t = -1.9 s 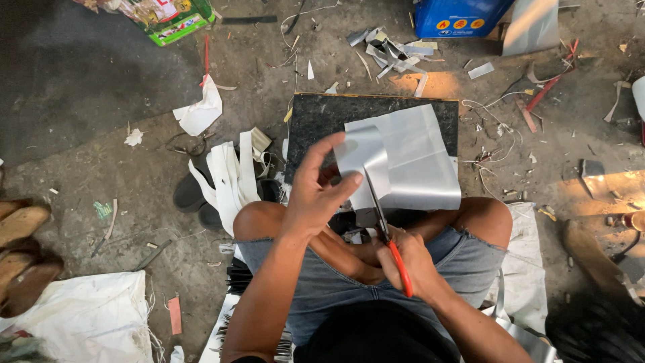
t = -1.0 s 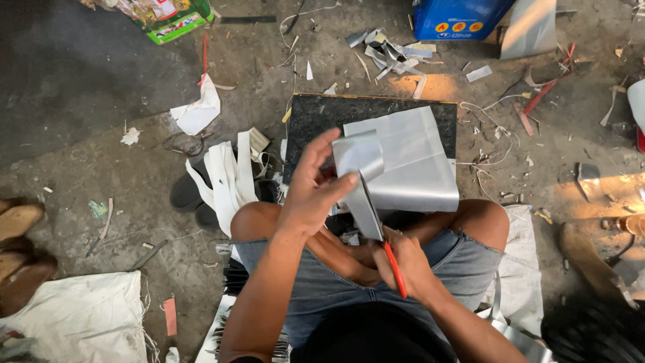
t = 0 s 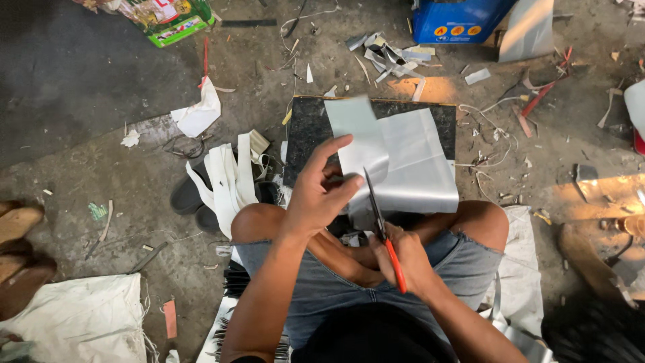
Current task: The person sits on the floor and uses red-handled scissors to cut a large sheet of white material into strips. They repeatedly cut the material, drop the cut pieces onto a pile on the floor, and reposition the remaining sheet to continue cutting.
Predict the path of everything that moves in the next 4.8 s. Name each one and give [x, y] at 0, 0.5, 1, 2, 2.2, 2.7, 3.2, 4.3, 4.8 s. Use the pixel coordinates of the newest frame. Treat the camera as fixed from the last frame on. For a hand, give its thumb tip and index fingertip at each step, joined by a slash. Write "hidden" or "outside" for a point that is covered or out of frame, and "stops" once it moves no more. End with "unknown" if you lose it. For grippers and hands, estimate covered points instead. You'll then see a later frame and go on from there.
red-handled scissors: [385, 236] [385, 220] [382, 220] [384, 214] [384, 217] [382, 223] [382, 232] [425, 260] [453, 300]
large white sheet: [415, 163] [415, 163] [415, 163] [415, 163] [415, 163] [415, 163] [415, 163] [415, 163] [406, 187]
white material strip: [361, 151] [369, 153] [357, 161] [368, 173] [371, 171] [360, 175] [357, 195] hidden hidden
left hand: [359, 183]/[349, 138] [374, 197]/[360, 145] [368, 187]/[354, 142] [369, 188]/[359, 151] [369, 189]/[359, 151] [369, 197]/[350, 146] [363, 215]/[360, 189] [300, 228]/[300, 217] [392, 244]/[389, 231]
right hand: [373, 239]/[378, 237] [373, 223]/[377, 218] [371, 223]/[382, 218] [368, 221]/[377, 200] [369, 222]/[376, 202] [372, 226]/[370, 225] [369, 242]/[372, 255] [413, 267]/[419, 268] [434, 304]/[442, 311]

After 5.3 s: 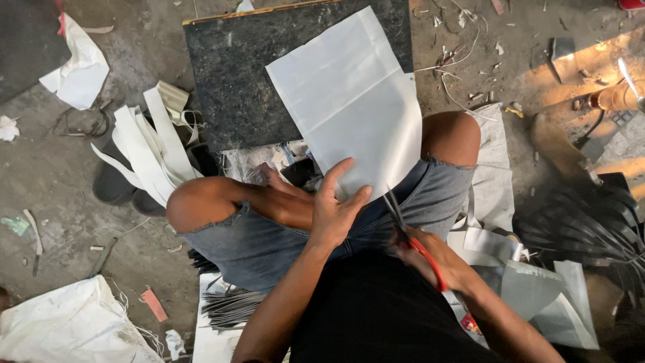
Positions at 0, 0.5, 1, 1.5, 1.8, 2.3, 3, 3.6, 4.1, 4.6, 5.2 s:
red-handled scissors: [406, 235] [392, 228] [385, 223] [380, 214] [370, 204] [368, 203] [349, 179] [342, 166] [341, 159] [350, 151] [420, 44]
large white sheet: [353, 109] [359, 112] [359, 111] [366, 108] [366, 112] [364, 106] [356, 108] [357, 108] [362, 99] [381, 94] [381, 94]
white material strip: hidden hidden hidden hidden hidden hidden hidden hidden hidden [305, 125] [358, 126]
left hand: [368, 189]/[354, 161] [369, 195]/[356, 167] [363, 184]/[349, 159] [359, 181]/[342, 153] [353, 173]/[336, 144] [347, 166]/[328, 138] [333, 155]/[320, 131] [325, 136]/[311, 115] [326, 134]/[311, 112] [321, 138]/[307, 111] [348, 198]/[341, 169]
right hand: [402, 253]/[401, 242] [384, 241]/[388, 239] [378, 236]/[384, 238] [374, 225]/[377, 228] [367, 217]/[372, 216] [364, 216]/[372, 218] [346, 193]/[351, 196] [339, 180]/[343, 180] [338, 173]/[341, 178] [342, 160]/[347, 163] [376, 70]/[388, 75]

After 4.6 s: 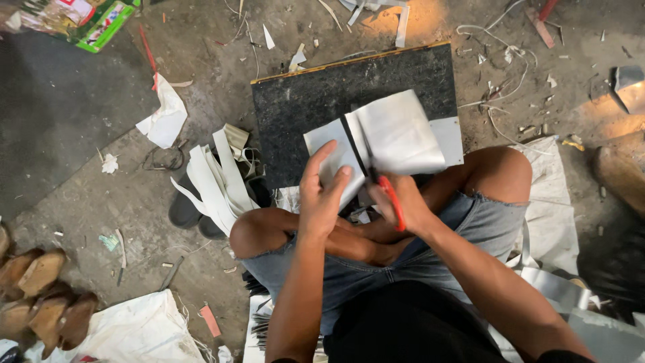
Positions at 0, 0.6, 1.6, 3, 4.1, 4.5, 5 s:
red-handled scissors: [379, 178] [441, 87] [396, 191] [392, 185] [385, 186] [385, 168] [384, 180]
white material strip: [335, 156] [383, 160] [323, 110] [338, 140] [329, 134] [335, 140] [324, 133]
left hand: [349, 169]/[337, 143] [375, 226]/[368, 198] [325, 141]/[289, 77] [336, 168]/[303, 97] [317, 142]/[270, 61] [343, 160]/[295, 81] [325, 141]/[283, 67]
right hand: [370, 188]/[376, 190] [398, 112]/[411, 115] [378, 204]/[381, 179] [374, 190]/[385, 193] [374, 197]/[375, 185] [373, 184]/[378, 141] [381, 194]/[376, 180]

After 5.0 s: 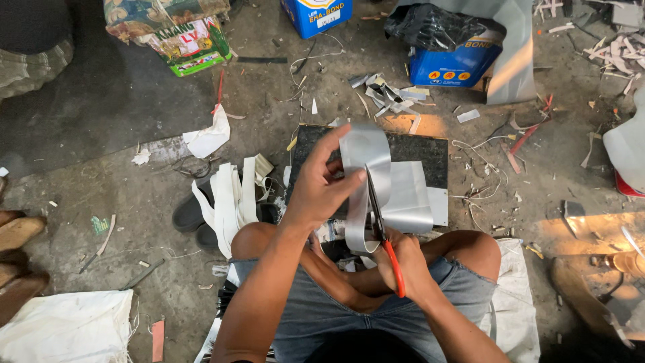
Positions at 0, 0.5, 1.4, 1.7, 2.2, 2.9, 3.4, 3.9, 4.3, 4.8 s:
red-handled scissors: [385, 238] [388, 223] [392, 231] [390, 234] [392, 216] [389, 246] [427, 259] [427, 275] [422, 267] [448, 318]
large white sheet: [410, 196] [410, 196] [410, 196] [410, 196] [410, 196] [410, 196] [410, 196] [410, 196] [410, 196] [404, 233]
white material strip: [365, 173] [376, 162] [382, 170] [377, 170] [388, 171] [372, 207] [270, 186] [225, 201] hidden hidden
left hand: [365, 177]/[350, 128] [378, 196]/[367, 143] [379, 196]/[370, 145] [377, 193]/[368, 147] [384, 193]/[376, 154] [379, 225]/[382, 212] [265, 181]/[260, 173] [226, 235]/[224, 223] [347, 247]/[339, 233] [392, 267]/[382, 248]
right hand: [381, 249]/[378, 238] [381, 241]/[381, 214] [388, 241]/[382, 217] [382, 237]/[378, 235] [376, 221]/[384, 209] [380, 254]/[381, 264] [414, 258]/[413, 277] [416, 276]/[415, 295] [410, 267]/[413, 288] [434, 315]/[435, 331]

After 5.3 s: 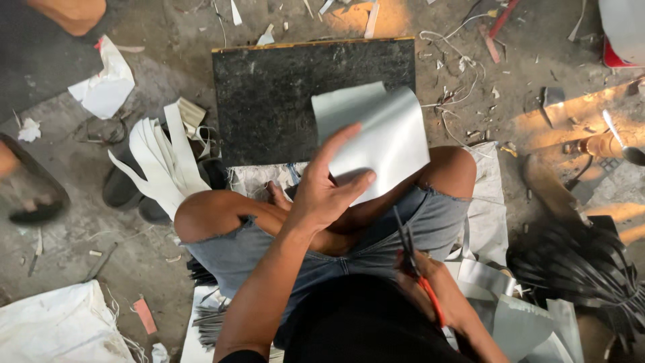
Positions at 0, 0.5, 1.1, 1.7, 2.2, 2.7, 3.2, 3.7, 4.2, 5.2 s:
red-handled scissors: [414, 266] [398, 231] [395, 237] [389, 223] [386, 235] [387, 218] [382, 226] [379, 209] [372, 205] [369, 165]
large white sheet: [375, 139] [383, 156] [380, 164] [383, 171] [367, 164] [375, 168] [366, 157] [365, 154] [350, 137] [366, 133]
left hand: [375, 180]/[362, 134] [376, 189]/[362, 136] [368, 184]/[344, 128] [376, 194]/[344, 133] [356, 175]/[316, 116] [371, 191]/[348, 127] [355, 171]/[338, 125] [362, 187]/[343, 130] [352, 166]/[336, 121] [357, 161]/[343, 113]
right hand: [402, 276]/[402, 264] [379, 237]/[387, 225] [382, 238]/[383, 242] [372, 228]/[381, 215] [374, 236]/[375, 236] [372, 226]/[378, 204] [378, 232]/[370, 224] [366, 219]/[366, 200] [360, 211]/[363, 206] [358, 176]/[362, 166]

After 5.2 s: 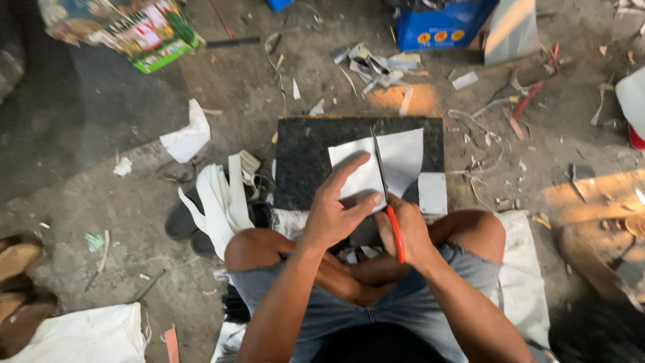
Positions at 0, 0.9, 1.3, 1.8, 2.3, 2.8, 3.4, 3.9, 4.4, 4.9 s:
red-handled scissors: [389, 206] [486, 111] [394, 177] [390, 242] [381, 228] [378, 240] [378, 225] [380, 229] [377, 214] [378, 226]
white material strip: hidden [419, 152] [318, 166] [329, 149] [350, 168] [341, 184] [349, 178] [346, 167] [347, 167] [338, 153]
left hand: [377, 197]/[366, 158] [385, 222]/[379, 195] [310, 180]/[291, 149] [327, 182]/[311, 142] [347, 199]/[335, 156] [325, 185]/[304, 139] [348, 200]/[320, 136] [343, 184]/[317, 127] [351, 198]/[326, 139] [343, 186]/[321, 135]
right hand: [378, 215]/[382, 207] [446, 123]/[446, 119] [382, 195]/[395, 181] [380, 253]/[373, 233] [363, 238]/[367, 226] [371, 249]/[369, 243] [365, 237]/[368, 220] [369, 237]/[369, 226] [369, 227]/[366, 207] [380, 238]/[371, 223]

